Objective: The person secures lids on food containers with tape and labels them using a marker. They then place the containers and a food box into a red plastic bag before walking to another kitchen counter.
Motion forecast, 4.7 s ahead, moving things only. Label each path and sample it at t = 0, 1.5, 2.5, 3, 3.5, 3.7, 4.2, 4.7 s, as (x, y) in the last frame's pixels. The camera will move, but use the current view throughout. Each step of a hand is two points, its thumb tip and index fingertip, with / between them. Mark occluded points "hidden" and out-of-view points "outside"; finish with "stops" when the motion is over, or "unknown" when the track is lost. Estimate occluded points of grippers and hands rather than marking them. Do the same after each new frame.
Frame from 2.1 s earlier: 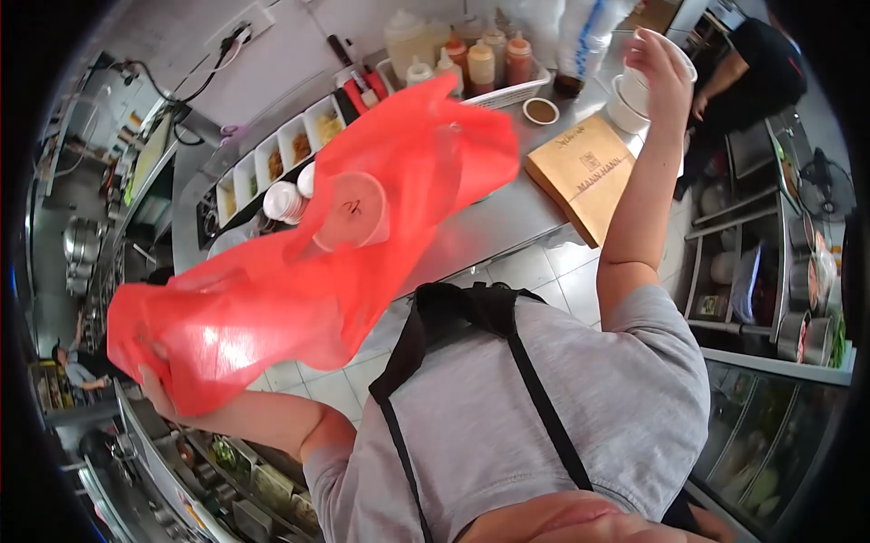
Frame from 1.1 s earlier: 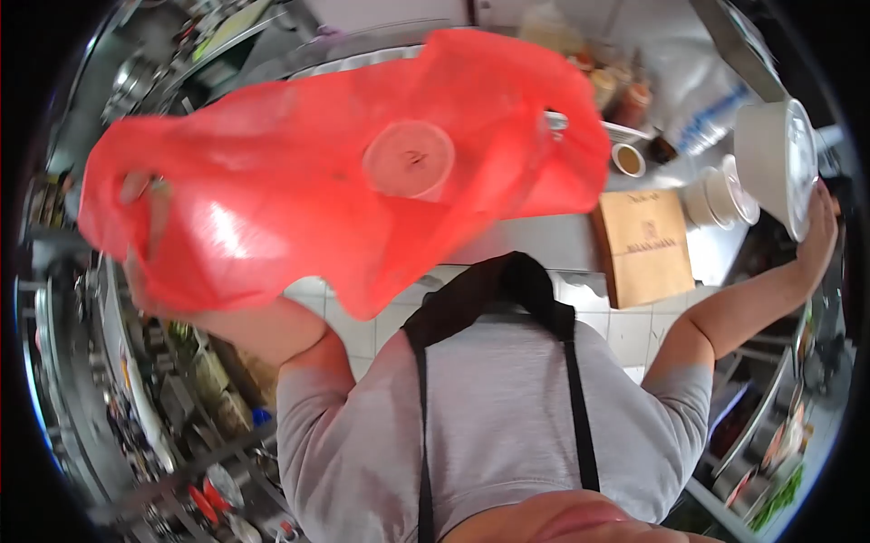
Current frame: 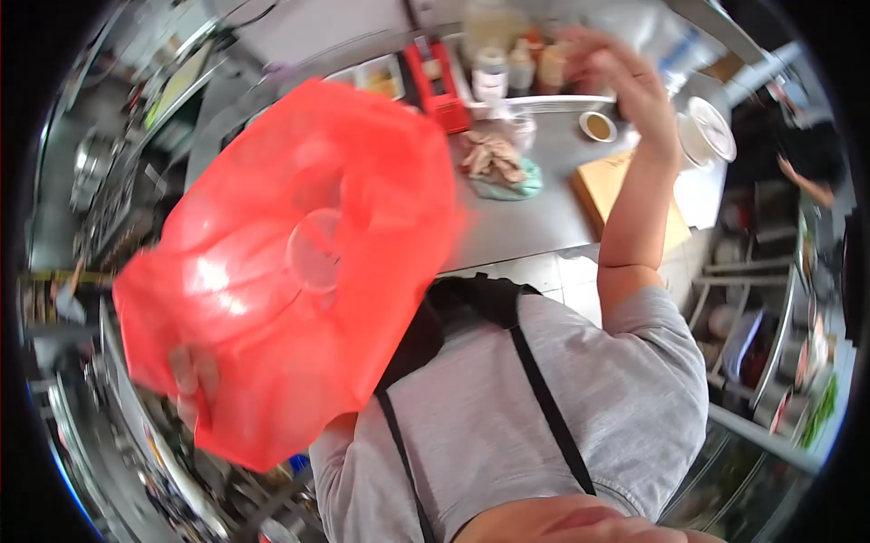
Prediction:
red plastic bag: (299, 265) (285, 325) (377, 217) (382, 206) (377, 218) (347, 256) (334, 264) (321, 263)
white lidded food tub: (707, 130) (295, 261) (306, 243) stops
brown paper-wrapped food box: (612, 197) (612, 197) (612, 197) (612, 197) (631, 209) (627, 219) (653, 206) (626, 165)
left hand: (178, 349)/(172, 287) (195, 453)/(187, 411) (189, 331)/(198, 322) (192, 330)/(195, 319) (202, 347)/(208, 337) (204, 372)/(213, 365) (185, 383)/(200, 375) (168, 402)/(172, 386)
right hand: (596, 54)/(570, 40) (290, 220)/(293, 216) (699, 185)/(701, 197) (707, 192)/(704, 202) (677, 219)/(669, 227) (667, 239)/(658, 237) (702, 257)/(702, 235) (699, 221)/(684, 198)

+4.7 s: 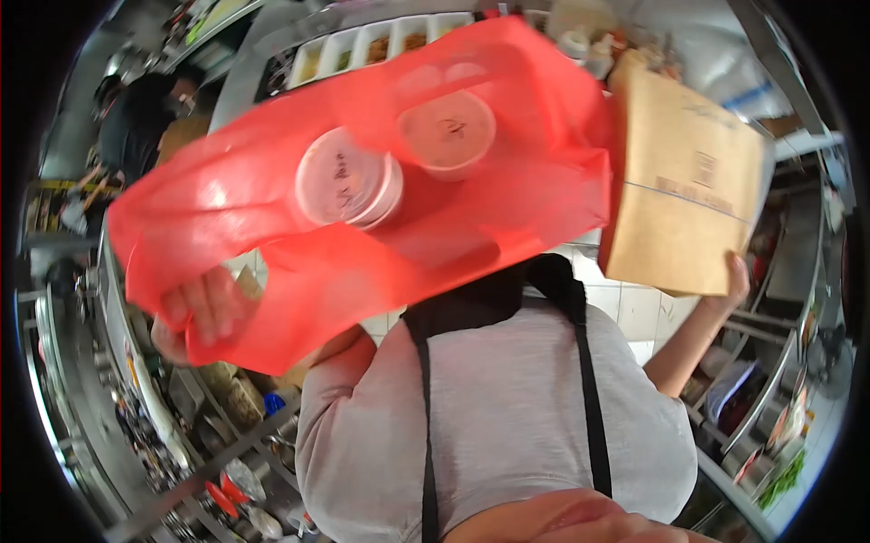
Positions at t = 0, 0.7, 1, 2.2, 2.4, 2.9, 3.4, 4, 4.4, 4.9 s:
red plastic bag: (367, 197) (411, 193) (411, 200) (340, 217) (329, 165) (430, 128) (430, 128) (430, 128) (430, 128) (498, 49)
white lidded food tub: (732, 182) (732, 182) (733, 183) (427, 117) (454, 107) stops
brown paper-wrapped food box: (684, 183) (644, 208) (638, 209) (638, 209) (638, 209) (638, 209) (644, 216) (732, 182) (716, 71) (349, 379)
left hand: (160, 323)/(169, 305) (195, 217)/(218, 184) (205, 214)/(233, 177) (172, 325)/(186, 302) (141, 289)/(138, 248) (586, 377)/(601, 394) (631, 202)/(613, 199) (756, 205)/(709, 153) (249, 156)/(117, 259) (229, 340)/(223, 272)
right hand: (734, 256)/(725, 230) (700, 225)/(704, 230) (745, 202)/(738, 207) (463, 78)/(442, 71) (489, 55)/(474, 50) (741, 150)/(728, 140) (690, 243)/(687, 246) (781, 256)/(769, 227) unknown

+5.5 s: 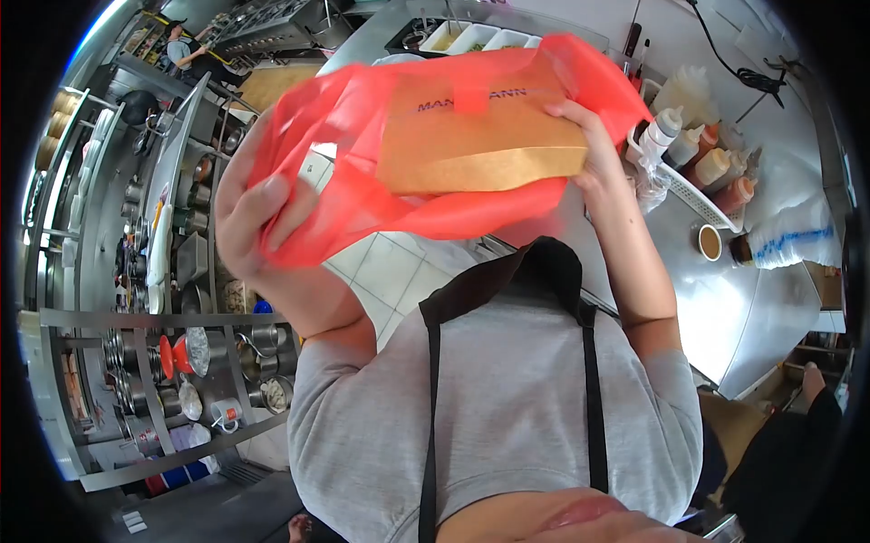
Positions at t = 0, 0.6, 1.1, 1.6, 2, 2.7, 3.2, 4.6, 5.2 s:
red plastic bag: (428, 170) (458, 108) (471, 105) (436, 130) (464, 145) (474, 150) (474, 155) (494, 85) (490, 89)
brown paper-wrapped food box: (478, 133) (465, 119) stops
small clear plastic bag of sauce cups: (648, 179) (648, 179) (646, 188) (396, 171) (448, 225) (455, 253) hidden hidden hidden
left hand: (259, 170)/(292, 102) (225, 30)/(250, 6) (435, 159)/(412, 149) (415, 292)/(416, 285) (393, 271)/(386, 258) (411, 296)/(397, 285) (431, 294)/(416, 279) (389, 15)/outside (264, 46)/(307, 15)
right hand: (551, 100)/(533, 91) (691, 142)/(673, 95) (641, 171)/(665, 186) (482, 188)/(480, 108) (492, 248)/(475, 207) (472, 225)/(464, 209) (453, 214)/(452, 211) (697, 30)/outside unknown

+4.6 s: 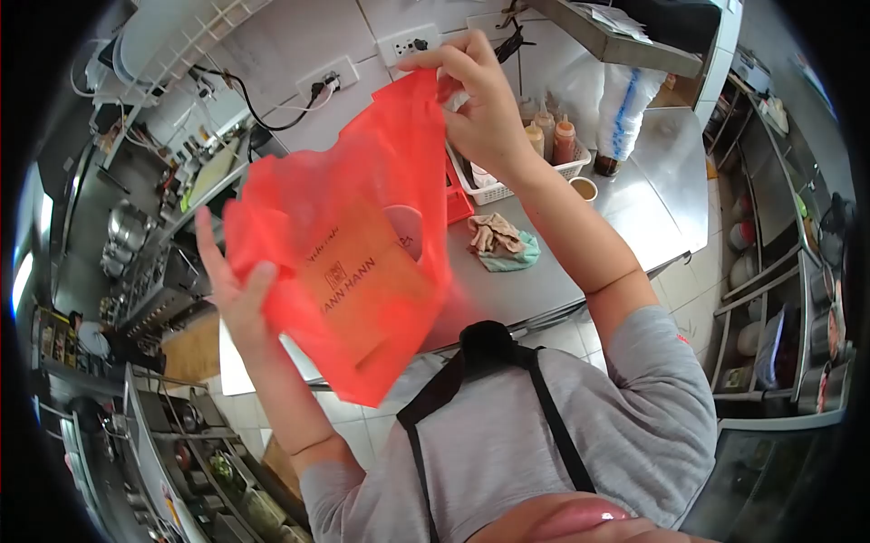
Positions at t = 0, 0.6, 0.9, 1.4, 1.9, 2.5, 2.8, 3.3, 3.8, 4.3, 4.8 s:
red plastic bag: (353, 244) (345, 257) (376, 281) (345, 297) (370, 289) (366, 269) stops
left hand: (266, 258)/(216, 203) (186, 323)/(200, 282) (252, 379)/(288, 385) (211, 239)/(289, 182) (349, 244)/(348, 217) (326, 265)/(354, 247) (495, 272)/(484, 250) (641, 226)/(604, 212) (788, 197)/(781, 177) (781, 301)/(776, 300) (779, 308)/(776, 310)
right hand: (432, 99)/(406, 74) (478, 88)/(431, 35) (365, 178)/(329, 115) (322, 297)/(288, 226) (393, 370)/(355, 309) (607, 381)/(615, 375) (625, 404)/(630, 396) (690, 369)/(692, 362) (702, 388)/(698, 391) (757, 363)/(753, 365) (771, 367)/(766, 365)

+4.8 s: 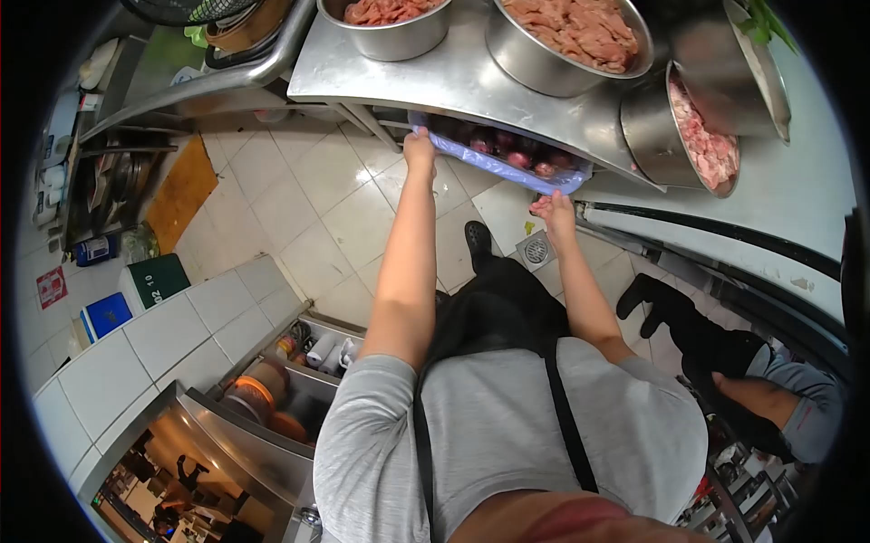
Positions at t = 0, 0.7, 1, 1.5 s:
left hand: (424, 126)/(428, 131) (430, 81)/(431, 81) (447, 207)/(432, 214) (434, 418)/(432, 412)
right hand: (556, 186)/(547, 190) (572, 116)/(567, 109) (532, 199)/(530, 201) (366, 295)/(361, 284)

